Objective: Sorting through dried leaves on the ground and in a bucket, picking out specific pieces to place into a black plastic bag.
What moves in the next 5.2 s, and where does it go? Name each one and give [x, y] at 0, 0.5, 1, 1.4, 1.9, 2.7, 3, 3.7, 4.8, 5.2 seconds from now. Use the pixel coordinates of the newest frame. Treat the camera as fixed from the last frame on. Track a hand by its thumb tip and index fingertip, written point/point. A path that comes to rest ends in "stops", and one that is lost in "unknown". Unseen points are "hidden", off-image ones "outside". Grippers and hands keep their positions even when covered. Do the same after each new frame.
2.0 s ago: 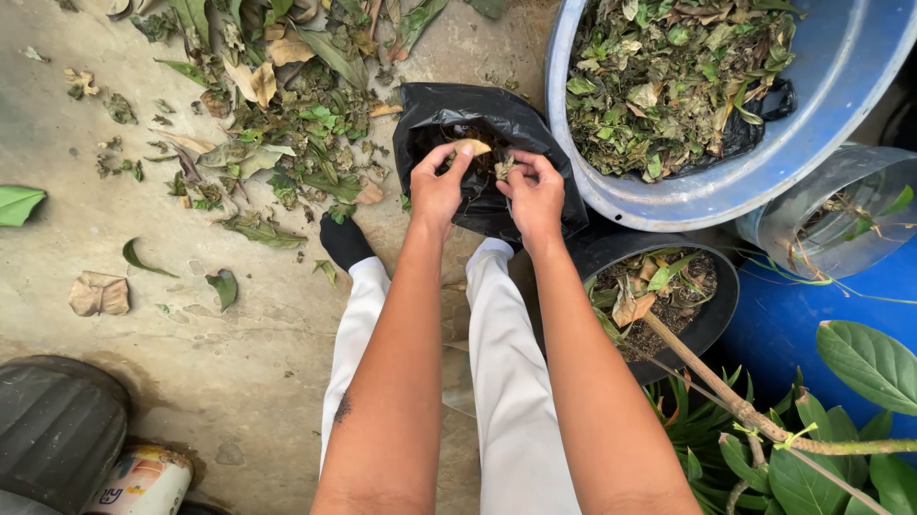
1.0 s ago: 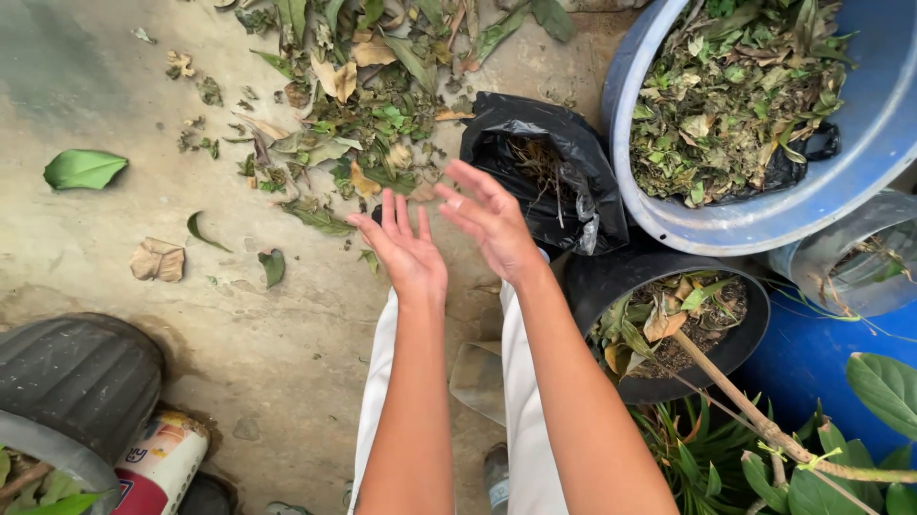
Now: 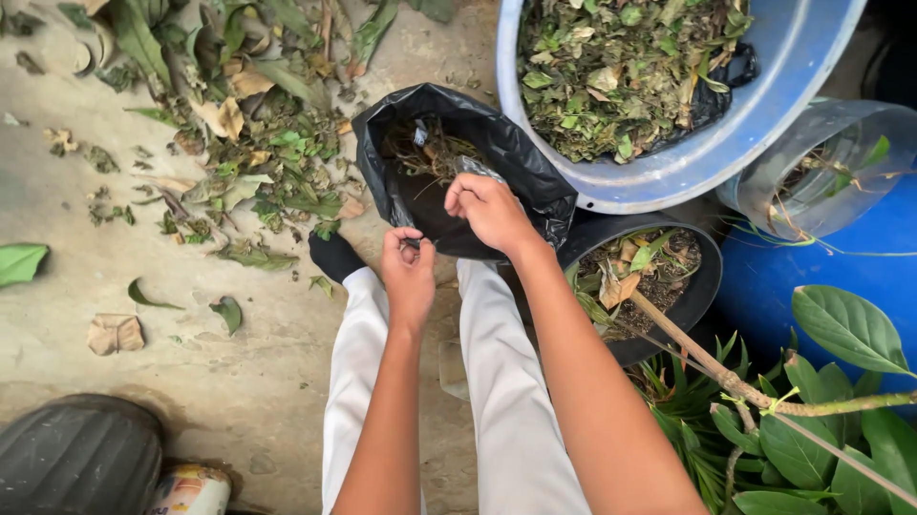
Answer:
black plastic bag: [461, 169] [449, 141] stops
wilted olive-brown leaf: hidden hidden hidden hidden [561, 35] [554, 109] [298, 179] hidden hidden hidden
small light green leaf: hidden hidden hidden [608, 100] [636, 122] [608, 119] [384, 121] hidden hidden hidden
left hand: [428, 241]/[419, 235] [516, 138]/[518, 124] [544, 49]/[545, 17] [533, 51]/[533, 34] [541, 46]/[547, 33] [540, 94]/[547, 97] [287, 128]/[306, 146] [198, 223]/[153, 200] [538, 64]/outside [549, 61]/outside
right hand: [466, 196]/[457, 204] [550, 116]/[542, 109] [559, 83]/[552, 66] [617, 106]/[613, 99] [628, 136]/[641, 114] [611, 117]/[605, 116] [387, 116]/[378, 112] [296, 163]/[286, 137] [583, 32]/outside [585, 108]/[578, 104]

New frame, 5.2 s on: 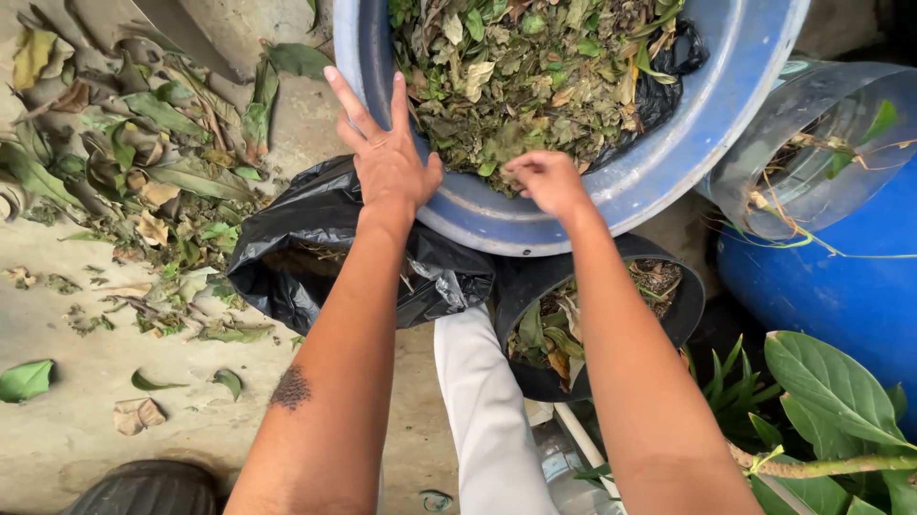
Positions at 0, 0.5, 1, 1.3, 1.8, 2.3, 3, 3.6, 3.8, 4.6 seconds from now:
thin twig with wilted leaves: hidden hidden [504, 173] [517, 206] [487, 225] [493, 237] [504, 281] [433, 414] outside outside
left hand: [435, 156]/[395, 69] [436, 160]/[396, 75] [439, 158]/[396, 73] [438, 161]/[393, 77] [452, 173]/[453, 122] [491, 199]/[486, 185] [462, 265]/[468, 246] [392, 451]/[405, 411] outside/[353, 511] outside
right hand: [514, 170]/[506, 165] [475, 154]/[487, 96] [491, 205]/[488, 194] [538, 236]/[532, 228] [464, 264]/[462, 248] [467, 280]/[469, 261] [536, 324]/[548, 278] [480, 429]/[476, 410] outside outside

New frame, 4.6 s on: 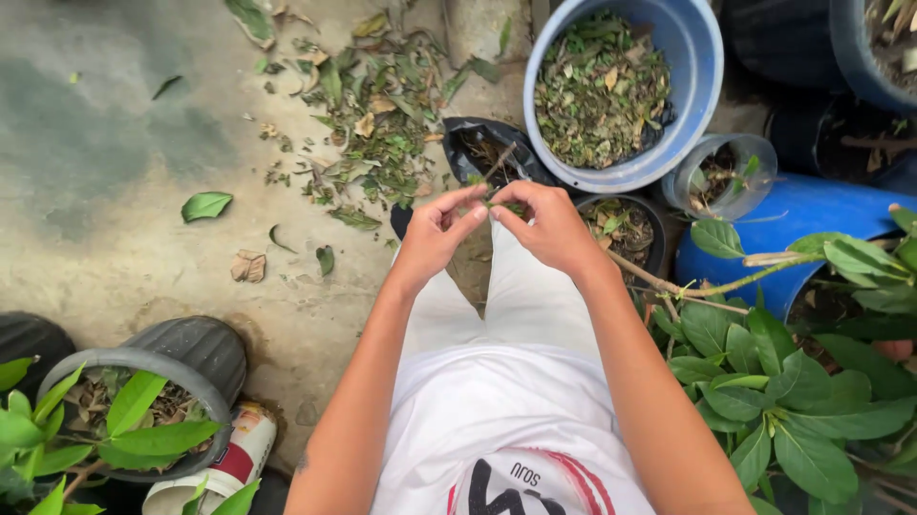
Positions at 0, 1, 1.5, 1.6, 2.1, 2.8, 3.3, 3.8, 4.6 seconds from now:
thin twig with wilted leaves: [490, 179] [286, 278] [293, 284] [296, 289] [285, 298] [342, 259] [410, 210] [504, 150] hidden
left hand: [481, 214]/[482, 188] [283, 286]/[277, 274] [294, 301]/[285, 288] [288, 300]/[279, 287] [302, 306]/[290, 282] [319, 258]/[330, 251] [421, 230]/[427, 216] [461, 182]/[461, 182] [485, 152]/[479, 144]
right hand: [494, 212]/[496, 205] [333, 265]/[340, 212] [305, 280]/[304, 261] [315, 272]/[314, 257] [295, 298]/[294, 277] [394, 243]/[394, 236] [439, 252]/[438, 244] [523, 179]/[524, 175] [514, 156]/[516, 150]

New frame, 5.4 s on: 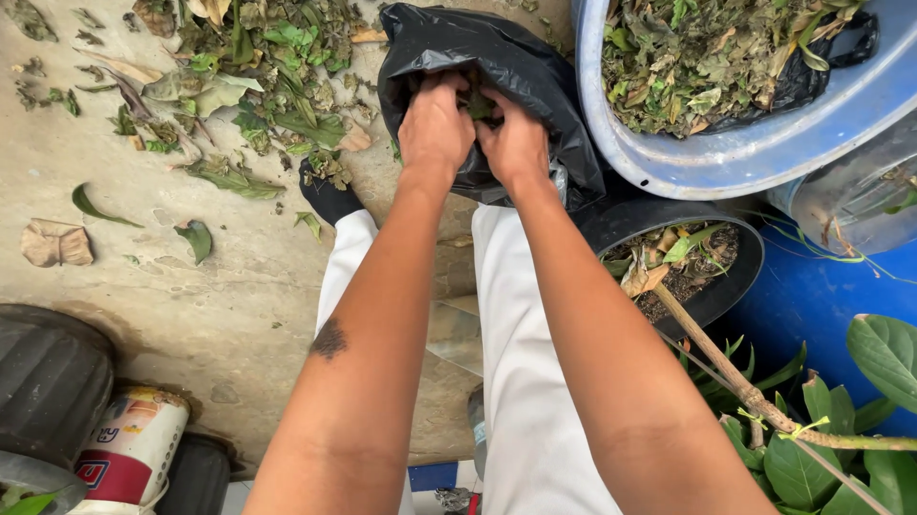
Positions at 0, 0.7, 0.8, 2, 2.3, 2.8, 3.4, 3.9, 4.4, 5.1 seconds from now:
dark green leaf piece: [477, 104] [432, 152] [362, 176] hidden hidden hidden hidden hidden hidden hidden
sprig of shriveled leaves: [328, 169] [328, 169] [328, 169] [350, 192] [280, 238] [172, 483] outside outside outside outside
left hand: [456, 111]/[458, 83] [370, 165]/[368, 147] [356, 166]/[356, 152] [291, 223]/[283, 219] [137, 384]/[89, 367] outside unknown
right hand: [476, 120]/[487, 87] [476, 140]/[477, 144] [421, 156]/[425, 154] [320, 225]/[320, 201] [157, 385]/[149, 319] outside unknown

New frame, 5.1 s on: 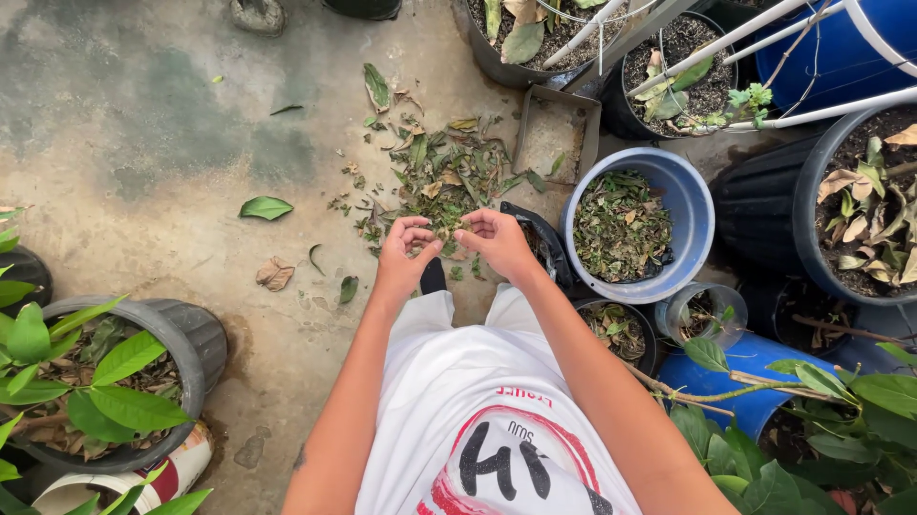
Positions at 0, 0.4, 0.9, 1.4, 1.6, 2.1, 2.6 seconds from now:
sprig of shriveled leaves: [444, 240] [434, 237] [454, 224] [453, 233] [453, 232] [409, 232] [440, 239]
left hand: [440, 246]/[428, 223] [429, 237]/[426, 224] [448, 239]/[441, 213] [442, 233]/[444, 226] [439, 235]/[440, 226] [400, 228]/[399, 221] [430, 236]/[430, 230]
right hand: [457, 235]/[459, 224] [477, 212]/[474, 213] [467, 223]/[468, 214] [467, 229]/[468, 223] [468, 228]/[469, 222] [485, 214]/[482, 204] [454, 238]/[451, 232]

